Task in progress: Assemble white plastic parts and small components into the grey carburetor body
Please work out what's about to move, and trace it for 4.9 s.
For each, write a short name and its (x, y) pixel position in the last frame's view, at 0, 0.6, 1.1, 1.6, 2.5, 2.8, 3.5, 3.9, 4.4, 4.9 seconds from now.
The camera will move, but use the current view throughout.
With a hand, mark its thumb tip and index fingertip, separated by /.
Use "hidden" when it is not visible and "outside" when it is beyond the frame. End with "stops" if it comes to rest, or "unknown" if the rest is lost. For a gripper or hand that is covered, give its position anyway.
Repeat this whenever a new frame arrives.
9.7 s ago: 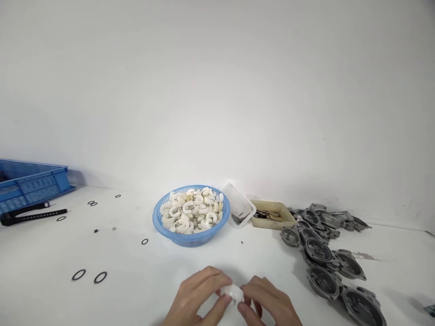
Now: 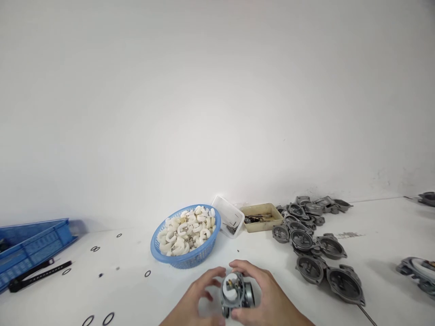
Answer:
white plastic float: (231, 288) (235, 299) (246, 297) (246, 298) (246, 300) (237, 300) (232, 296) (234, 298) stops
grey carburetor body: (237, 293) (238, 301) (246, 298) (247, 299) (248, 301) (240, 307) stops
small metal pin: hidden hidden hidden hidden hidden (236, 218) (241, 281) (241, 282) (241, 285) (239, 289)
left hand: (221, 313)/(223, 272) outside/(231, 293) (244, 315)/(240, 290) unknown
right hand: (239, 317)/(232, 264) outside/(237, 270) (236, 234)/(235, 237) (229, 233)/(231, 229) (227, 226)/(230, 224) (238, 220)/(234, 220) (239, 276)/(241, 273) (237, 279)/(240, 266) (240, 275)/(242, 255) (244, 281)/(237, 265)

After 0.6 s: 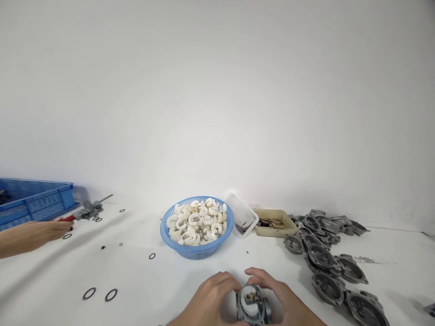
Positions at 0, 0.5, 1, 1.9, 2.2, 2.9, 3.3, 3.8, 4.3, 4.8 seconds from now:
small metal pin: hidden hidden hidden hidden (253, 218) (261, 287) (261, 288) (259, 291) (259, 295) hidden
left hand: outside/(244, 296) (253, 320)/(247, 292) unknown
right hand: outside/(250, 272) (248, 234)/(245, 237) (236, 231)/(239, 227) (237, 224)/(240, 222) (255, 221)/(250, 220) (261, 282)/(260, 279) (258, 285)/(258, 270) (260, 280)/(258, 258) (266, 288)/(257, 269) (271, 310)/(258, 275)

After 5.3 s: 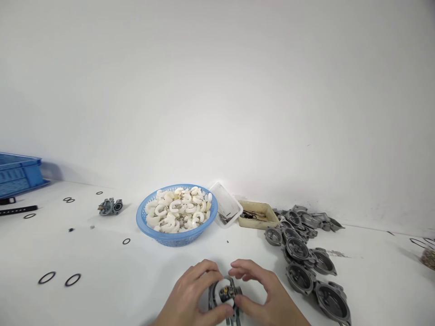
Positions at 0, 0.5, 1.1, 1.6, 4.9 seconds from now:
left hand: (226, 305)/(228, 285) (228, 304)/(228, 285) (224, 308)/(233, 284) (227, 304)/(232, 284) (107, 199)/(102, 195)

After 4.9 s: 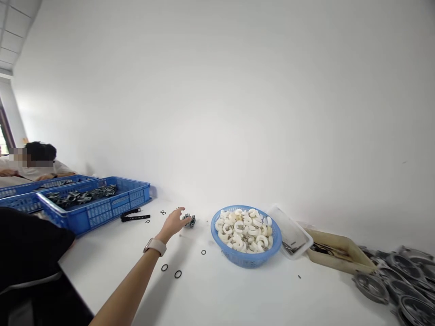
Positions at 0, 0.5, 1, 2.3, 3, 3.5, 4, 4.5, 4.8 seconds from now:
grey carburetor body: (189, 221) (190, 220) (218, 217) outside outside outside outside outside outside
black plastic float: hidden hidden (380, 325) (327, 325) (307, 325) (291, 307) (301, 320) outside outside
left hand: (192, 213)/(188, 210) (193, 216)/(189, 212) (218, 225)/(228, 206) outside/(298, 325) outside/(294, 325) (288, 307)/(289, 311) (282, 312)/(293, 313) outside/(288, 322) outside

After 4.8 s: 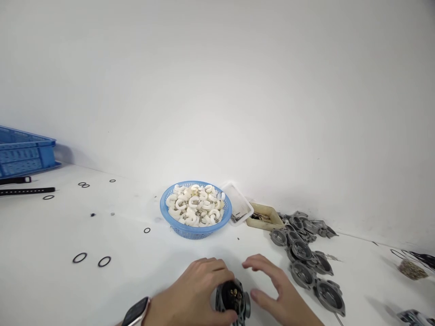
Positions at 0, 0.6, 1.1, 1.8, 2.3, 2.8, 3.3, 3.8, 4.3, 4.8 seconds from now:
small metal pin: hidden hidden hidden hidden hidden hidden (249, 271) (242, 282) stops
left hand: (231, 321)/(236, 288) outside/(230, 289) (228, 310)/(234, 288) (229, 313)/(228, 288) (235, 318)/(227, 285) (234, 306)/(226, 286) (225, 307)/(231, 287) (224, 304)/(234, 285) (223, 300)/(236, 284) (223, 297)/(238, 283)
right hand: (252, 287)/(244, 264) (248, 312)/(228, 283) (250, 308)/(235, 276) (251, 223)/(245, 219) (235, 213)/(234, 219) (228, 213)/(230, 211) (247, 262)/(249, 265) (243, 275)/(246, 277) (243, 275)/(244, 277) (240, 278)/(242, 278)

